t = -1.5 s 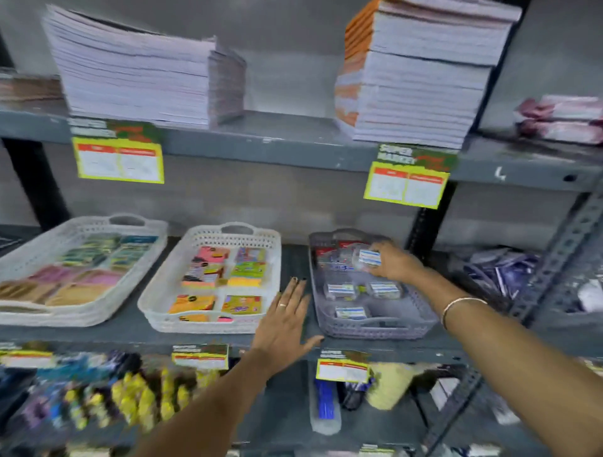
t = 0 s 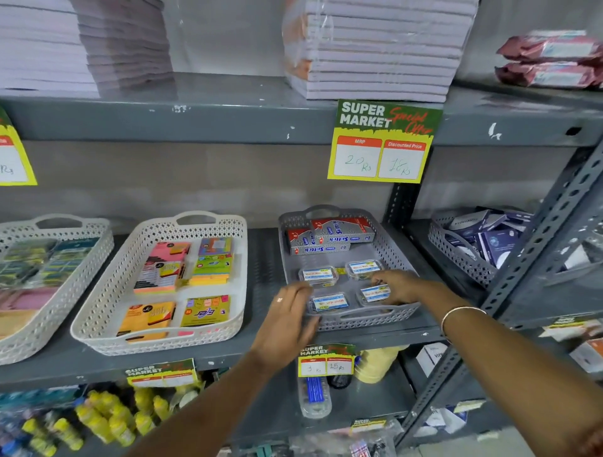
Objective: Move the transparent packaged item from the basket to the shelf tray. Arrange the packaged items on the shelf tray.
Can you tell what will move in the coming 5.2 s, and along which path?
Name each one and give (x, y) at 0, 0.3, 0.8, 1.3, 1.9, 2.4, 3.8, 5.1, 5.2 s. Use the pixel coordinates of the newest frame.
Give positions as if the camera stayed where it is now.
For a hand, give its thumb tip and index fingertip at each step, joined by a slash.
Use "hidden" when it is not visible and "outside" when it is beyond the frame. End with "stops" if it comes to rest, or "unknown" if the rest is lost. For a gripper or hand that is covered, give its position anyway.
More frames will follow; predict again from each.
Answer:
left hand: (320, 311)/(312, 288) (334, 309)/(329, 287) (332, 310)/(330, 286) (204, 276)/(200, 260) (153, 332)/(155, 307) (164, 317)/(168, 279) (150, 340)/(163, 301) (148, 295)/(165, 263) (148, 294)/(165, 263)
right hand: (383, 304)/(372, 283) (386, 303)/(378, 289) (386, 304)/(377, 288) (245, 268)/(245, 250) (215, 322)/(212, 294) (205, 286)/(211, 254) (201, 293)/(204, 254) (212, 292)/(207, 258) (212, 293)/(207, 257)

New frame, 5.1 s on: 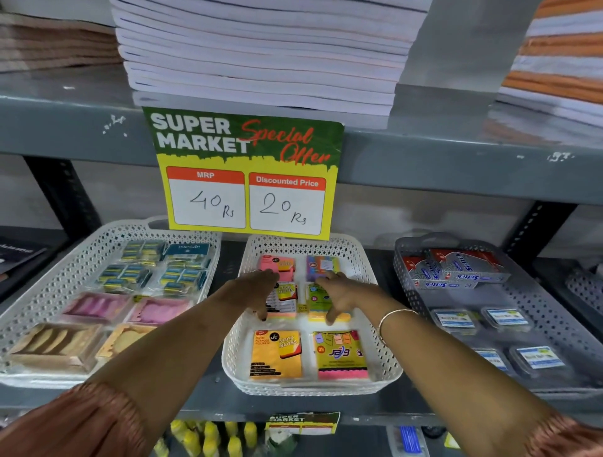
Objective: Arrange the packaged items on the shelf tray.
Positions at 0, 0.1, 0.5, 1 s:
left hand: (262, 317)/(274, 282) (262, 317)/(275, 282) (252, 276)/(253, 234) (55, 361)/(73, 324)
right hand: (328, 323)/(315, 280) (328, 324)/(316, 279) (282, 281)/(280, 253) (124, 358)/(134, 331)

